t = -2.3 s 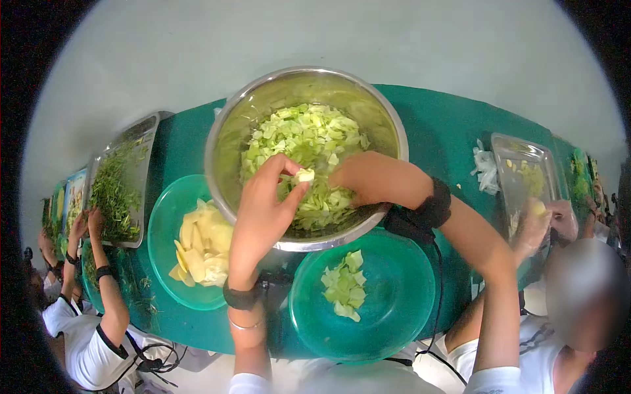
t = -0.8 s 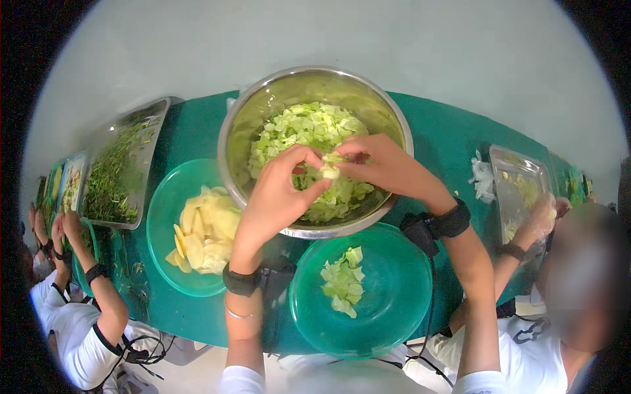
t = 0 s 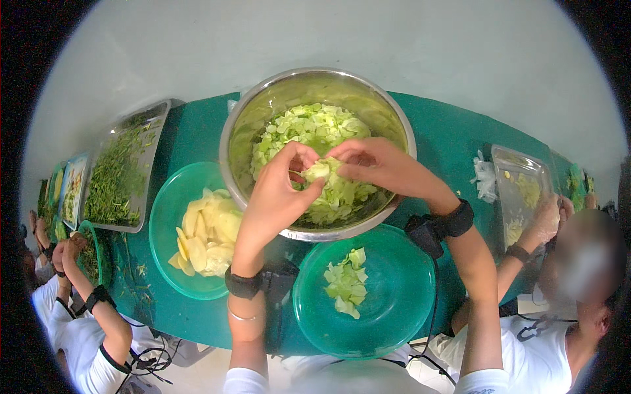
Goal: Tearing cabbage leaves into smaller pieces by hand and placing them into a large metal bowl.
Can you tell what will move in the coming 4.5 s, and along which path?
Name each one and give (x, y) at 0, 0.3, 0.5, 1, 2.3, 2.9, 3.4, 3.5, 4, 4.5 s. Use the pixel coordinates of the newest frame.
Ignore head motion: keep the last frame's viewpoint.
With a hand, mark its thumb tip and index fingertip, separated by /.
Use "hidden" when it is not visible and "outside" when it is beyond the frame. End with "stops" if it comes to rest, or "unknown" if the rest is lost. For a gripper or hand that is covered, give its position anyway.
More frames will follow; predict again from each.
pale cabbage chunk: (317, 171) (325, 178) (327, 174) (319, 167) (367, 185) hidden hidden hidden hidden hidden
left hand: (319, 182)/(313, 163) (325, 187)/(324, 168) (328, 191)/(328, 170) (317, 181)/(310, 149) (311, 174)/(310, 158) (299, 158)/(310, 155) (311, 167)/(314, 161) (315, 170)/(316, 166) (320, 176)/(316, 171) (327, 190)/(320, 168)
right hand: (340, 171)/(333, 163) (345, 156)/(341, 146) (336, 163)/(332, 152) (325, 183)/(319, 157) (379, 198)/(368, 174) (370, 296)/(360, 275) (376, 191)/(363, 172) (363, 183)/(348, 161) (358, 194)/(345, 176) (338, 185)/(329, 168)

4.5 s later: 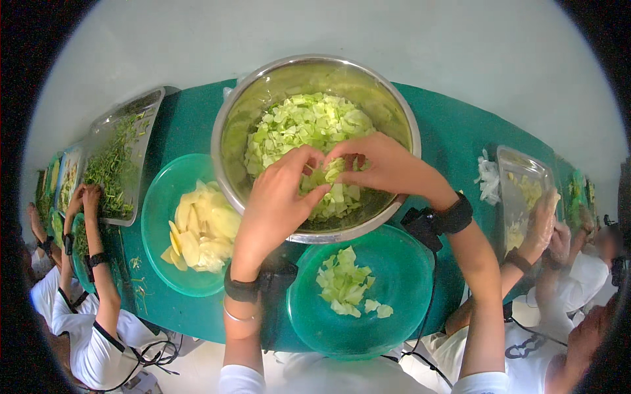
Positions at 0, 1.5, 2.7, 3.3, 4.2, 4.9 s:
green cabbage leaf piece: hidden hidden (344, 187) (328, 169) (323, 164) hidden
left hand: (325, 187)/(319, 164) (315, 176)/(316, 169) (312, 186)/(318, 171) (320, 183)/(316, 169) (315, 175)/(309, 166) (310, 175)/(310, 160)
right hand: (337, 181)/(328, 163) (351, 220)/(344, 204) (347, 206)/(334, 194) (327, 183)/(325, 174) (328, 178)/(332, 168) (341, 177)/(341, 170)

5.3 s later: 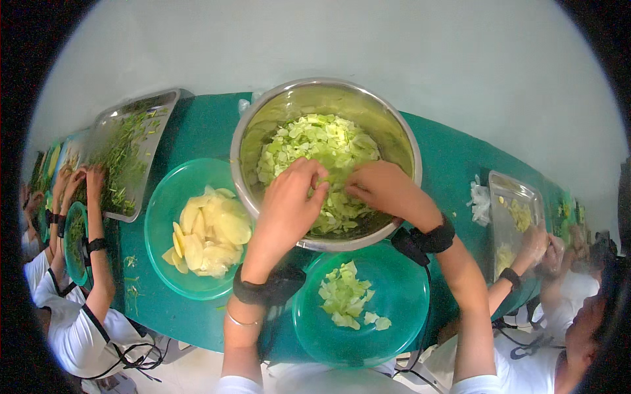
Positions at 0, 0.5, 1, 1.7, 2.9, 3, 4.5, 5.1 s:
left hand: (323, 188)/(320, 176) (324, 192)/(319, 187) (328, 196)/(327, 185) (328, 193)/(324, 193) (329, 291)/(339, 281) (327, 291)/(338, 280) (336, 189)/(327, 192) (340, 185)/(330, 191)
right hand: (352, 195)/(354, 189) (336, 199)/(329, 177) (342, 191)/(344, 189) (340, 191)/(341, 187) (342, 198)/(343, 188) (342, 195)/(342, 185) (337, 181)/(346, 183) (342, 174)/(344, 178)

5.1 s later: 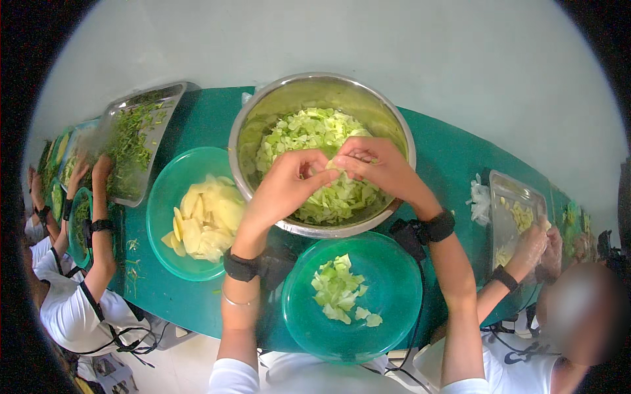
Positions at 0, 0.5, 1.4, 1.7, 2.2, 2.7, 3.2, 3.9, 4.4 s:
small pale cabbage piece: hidden hidden hidden hidden hidden (331, 169) (320, 159) (311, 163) (322, 164)
left hand: (335, 175)/(325, 181) (336, 177)/(325, 188) (306, 163)/(310, 130) (311, 164)/(316, 143) (318, 161)/(319, 153) (319, 159)/(320, 153) (321, 167)/(319, 158) (318, 166)/(316, 159) (320, 170)/(319, 154)
right hand: (337, 164)/(340, 169) (336, 165)/(345, 165) (357, 238)/(358, 237) (359, 204)/(352, 191) (344, 201)/(343, 191) (333, 173)/(334, 168) (329, 168)/(334, 164) (341, 189)/(344, 180) (325, 180)/(329, 174)

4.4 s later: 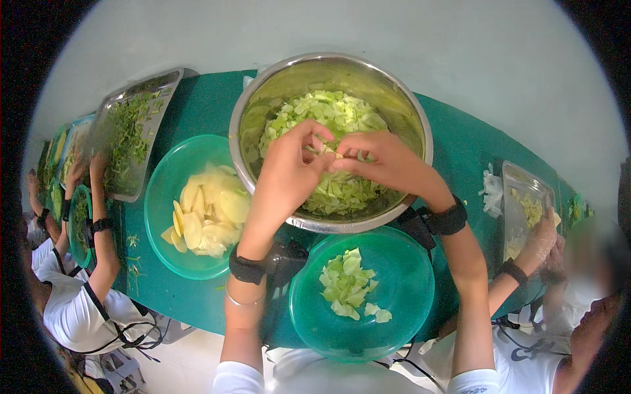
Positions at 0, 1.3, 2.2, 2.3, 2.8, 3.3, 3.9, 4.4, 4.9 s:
left hand: (328, 158)/(327, 141) (331, 152)/(317, 126) (324, 144)/(320, 117) (324, 144)/(322, 119) (325, 152)/(330, 134) (326, 158)/(329, 145) (328, 159)/(331, 149) (328, 159)/(329, 151) (335, 169)/(335, 152)
right hand: (335, 169)/(339, 163) (362, 163)/(368, 159) (351, 300)/(346, 290) (351, 298)/(337, 289) (379, 188)/(371, 177) (359, 161)/(352, 155) (368, 181)/(345, 154) (375, 180)/(347, 154) (354, 162)/(346, 156)

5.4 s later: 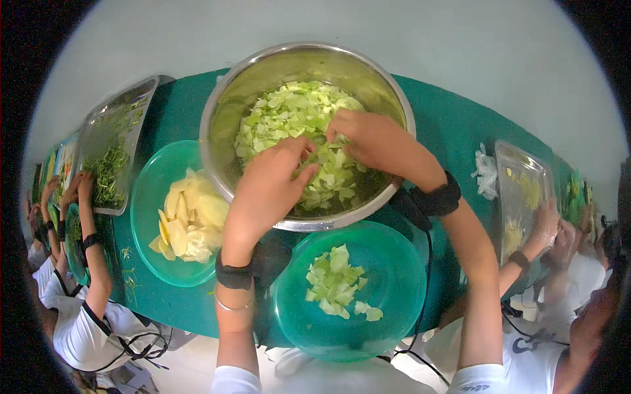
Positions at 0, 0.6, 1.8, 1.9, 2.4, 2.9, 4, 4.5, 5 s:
thin white cabbage strip: hidden (335, 134) (325, 158) (329, 161) (357, 257) stops
light green cabbage piece: hidden hidden hidden hidden hidden (326, 133) (330, 147) (329, 152) (328, 157)
left hand: (312, 168)/(309, 151) (310, 162)/(306, 152) (323, 169)/(316, 161) (322, 173)/(315, 165) (345, 261)/(351, 253) (322, 147)/(318, 134) (334, 163)/(315, 152) (335, 171)/(323, 153) (327, 165)/(312, 164)
right hand: (345, 151)/(334, 140) (332, 137)/(339, 132) (339, 137)/(337, 130) (342, 138)/(340, 129) (349, 163)/(345, 155) (340, 135)/(334, 128) (337, 146)/(327, 141) (335, 147)/(325, 142) (336, 154)/(321, 151)

